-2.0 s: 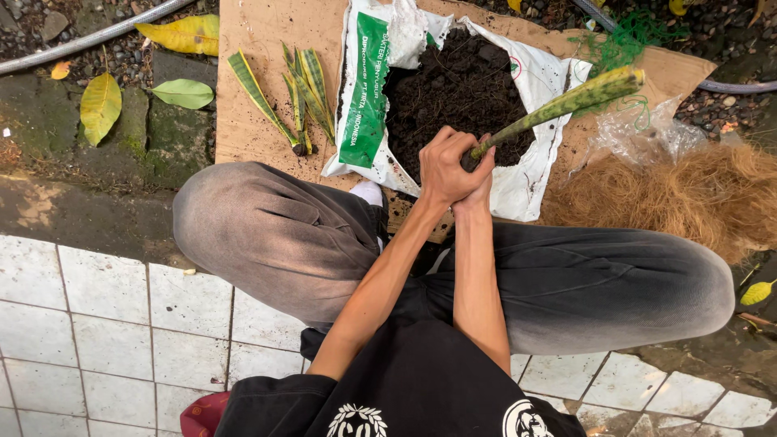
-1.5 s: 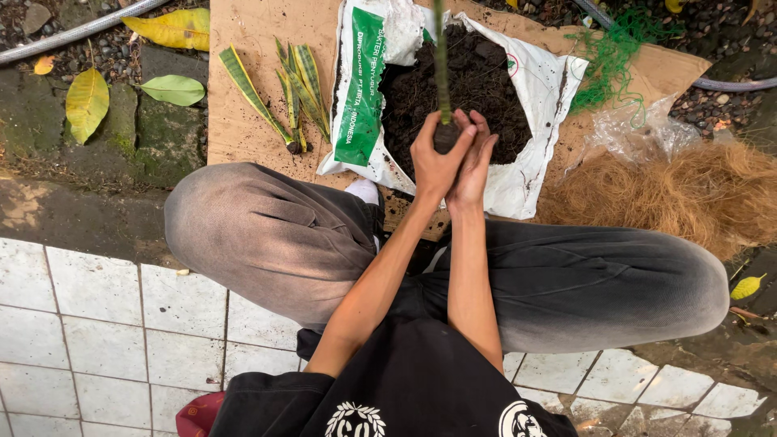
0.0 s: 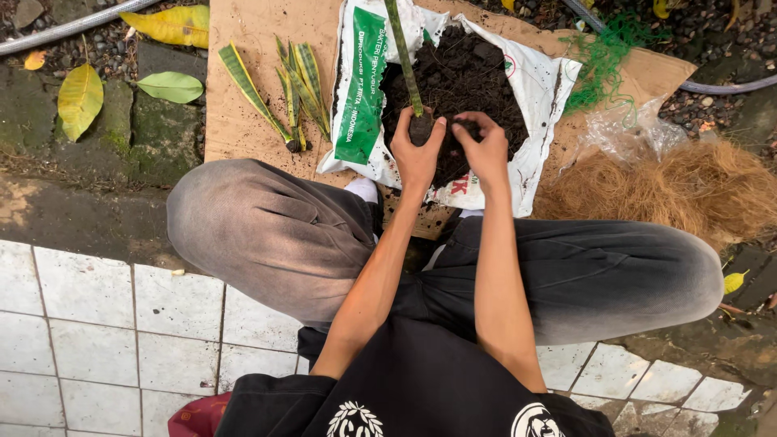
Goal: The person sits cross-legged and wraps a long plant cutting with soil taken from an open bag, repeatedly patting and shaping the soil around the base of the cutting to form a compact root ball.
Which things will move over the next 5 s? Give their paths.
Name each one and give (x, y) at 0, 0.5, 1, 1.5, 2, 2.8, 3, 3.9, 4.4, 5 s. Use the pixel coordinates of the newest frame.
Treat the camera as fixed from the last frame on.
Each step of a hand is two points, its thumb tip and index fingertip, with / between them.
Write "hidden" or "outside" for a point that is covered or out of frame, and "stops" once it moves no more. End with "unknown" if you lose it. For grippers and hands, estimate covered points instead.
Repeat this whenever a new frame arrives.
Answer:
long snake plant cutting with soil root ball: (415, 100) (427, 100) (424, 99) (428, 99) (441, 101) (432, 102) (426, 102) (413, 103) (403, 109) (411, 107)
left hand: (441, 119)/(428, 115) (446, 116)/(439, 114) (443, 117)/(438, 114) (447, 117)/(443, 118) (454, 123)/(452, 121) (449, 120)/(446, 124) (443, 118)/(439, 127) (440, 118)/(436, 121) (430, 124)/(429, 127) (434, 124)/(433, 120)
right hand: (454, 126)/(459, 117) (454, 127)/(451, 116) (453, 138)/(455, 113) (457, 128)/(457, 108) (465, 126)/(471, 117) (455, 134)/(455, 126) (447, 142)/(448, 126) (446, 139)/(449, 124) (443, 142)/(445, 133) (447, 136)/(449, 128)

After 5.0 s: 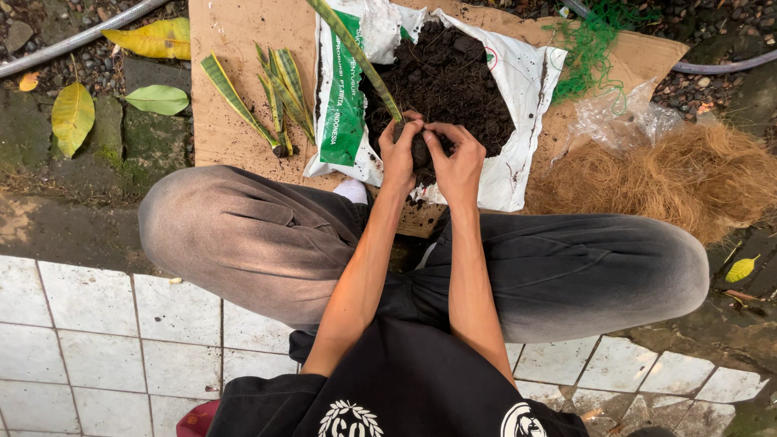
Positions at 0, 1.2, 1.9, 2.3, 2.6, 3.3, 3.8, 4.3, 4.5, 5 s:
long snake plant cutting with soil root ball: (392, 107) (379, 96) (384, 96) (399, 98) (397, 96) (399, 100) (400, 101) (402, 104) (403, 104) (396, 104)
left hand: (417, 122)/(417, 118) (390, 109)/(405, 101) (397, 110)/(406, 111) (419, 116)/(422, 114) (420, 115)/(421, 109) (426, 120)/(425, 117) (433, 126)/(424, 113) (424, 119)/(429, 121) (424, 121)/(432, 120) (425, 120)/(423, 119)
right hand: (428, 134)/(431, 126) (419, 159)/(427, 129) (444, 134)/(447, 122) (430, 149)/(433, 121) (427, 151)/(426, 118) (431, 142)/(437, 122) (441, 140)/(444, 111) (427, 141)/(436, 125) (428, 135)/(432, 121) (432, 135)/(435, 123)

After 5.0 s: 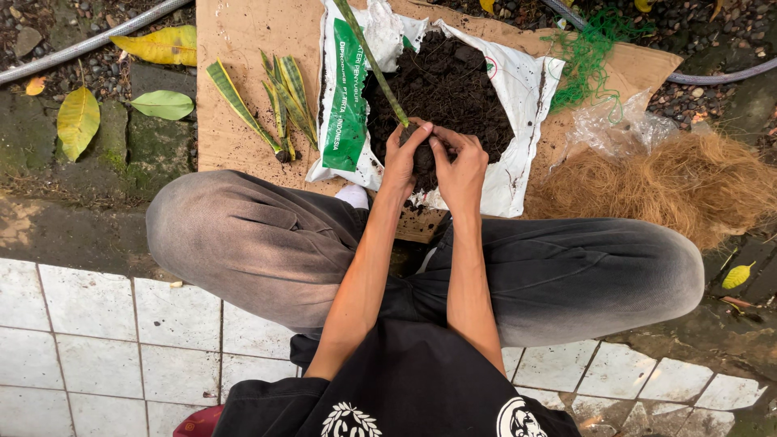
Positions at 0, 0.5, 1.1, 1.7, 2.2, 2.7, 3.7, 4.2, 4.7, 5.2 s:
long snake plant cutting with soil root ball: (399, 110) (387, 113) (382, 120) (392, 108) (398, 113) (436, 116) (431, 124) (423, 113) (438, 117) (422, 109)
left hand: (427, 125)/(425, 125) (417, 127)/(415, 124) (404, 125)/(409, 129) (414, 120)/(416, 115) (423, 118)/(420, 128) (451, 130)/(450, 121) (450, 134)/(451, 145) (441, 120)/(446, 123) (463, 137)/(454, 126) (429, 124)/(439, 116)
right hand: (434, 140)/(437, 128) (428, 141)/(427, 129) (411, 156)/(420, 132) (430, 138)/(431, 119) (433, 135)/(426, 118) (464, 134)/(436, 134) (497, 140)/(478, 122) (504, 135)/(481, 119) (486, 134)/(462, 119) (461, 128)/(453, 120)

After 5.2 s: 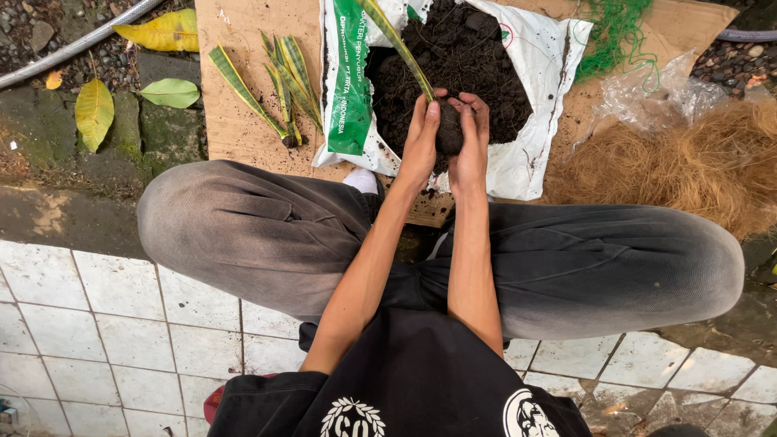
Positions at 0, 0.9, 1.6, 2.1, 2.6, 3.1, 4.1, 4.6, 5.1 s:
long snake plant cutting with soil root ball: (426, 90) (418, 91) (447, 119) (455, 124) (481, 121) (497, 120) (395, 90) (385, 88) (386, 87)
left hand: (434, 106)/(445, 96) (432, 103)/(439, 104) (471, 131)/(459, 122) (473, 128)/(461, 136) (476, 131)/(462, 129) (488, 143)/(469, 121) (410, 103)/(406, 102) (400, 99)/(401, 97) (385, 93)/(403, 90)
right hand: (469, 109)/(461, 100) (450, 115)/(440, 102) (490, 121)/(453, 135) (492, 119)/(458, 138) (483, 128)/(454, 125) (489, 125)/(465, 106) (428, 119)/(463, 92) (430, 135)/(455, 85) (441, 120)/(441, 101)

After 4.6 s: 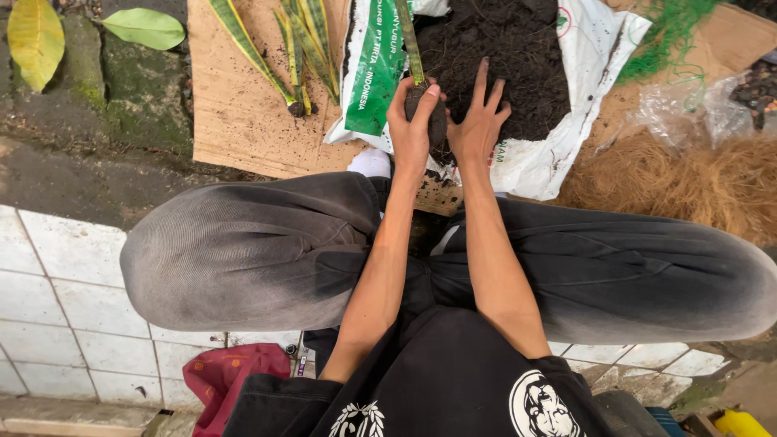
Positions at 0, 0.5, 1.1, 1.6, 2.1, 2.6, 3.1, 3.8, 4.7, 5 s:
long snake plant cutting with soil root ball: (416, 72) (416, 70) (426, 62) (438, 71) (433, 75) (437, 79) (428, 73) (423, 77) (423, 65) (448, 67)
left hand: (434, 89)/(434, 84) (416, 79)/(435, 75) (421, 78)/(443, 55) (424, 80)/(458, 70) (419, 79)/(451, 73) (423, 84)/(452, 71) (421, 81)/(445, 61) (414, 85)/(449, 81) (413, 80)/(448, 83) (448, 94)/(464, 73)
right hand: (449, 118)/(487, 65) (465, 105)/(468, 83) (495, 114)/(499, 102) (451, 156)/(452, 131) (450, 169)/(456, 147) (457, 171)/(462, 152) (449, 174)/(454, 151) (471, 163)/(467, 144) (489, 135)/(488, 101) (495, 127)/(493, 86)

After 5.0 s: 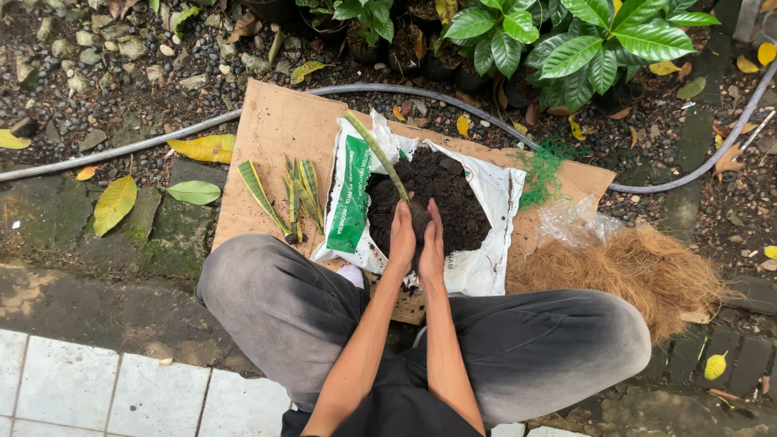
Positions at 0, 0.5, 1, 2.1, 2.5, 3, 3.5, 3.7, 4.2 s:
long snake plant cutting with soil root ball: (402, 192) (401, 194) (404, 194) (429, 215) (427, 215) (398, 207) (424, 201) (404, 193) (389, 188)
left hand: (403, 206)/(414, 198) (404, 206)/(413, 203) (410, 207)/(409, 200) (436, 222)/(430, 219) (434, 223)/(431, 221) (413, 198)/(422, 219) (440, 207)/(426, 210) (421, 195)/(415, 204) (402, 193)/(397, 183)
right hand: (433, 221)/(431, 202) (430, 222)/(429, 202) (434, 220)/(435, 200) (447, 214)/(425, 215) (446, 208)/(420, 225) (465, 217)/(449, 200) (445, 219)/(422, 206) (441, 219)/(425, 202) (407, 239)/(436, 196)

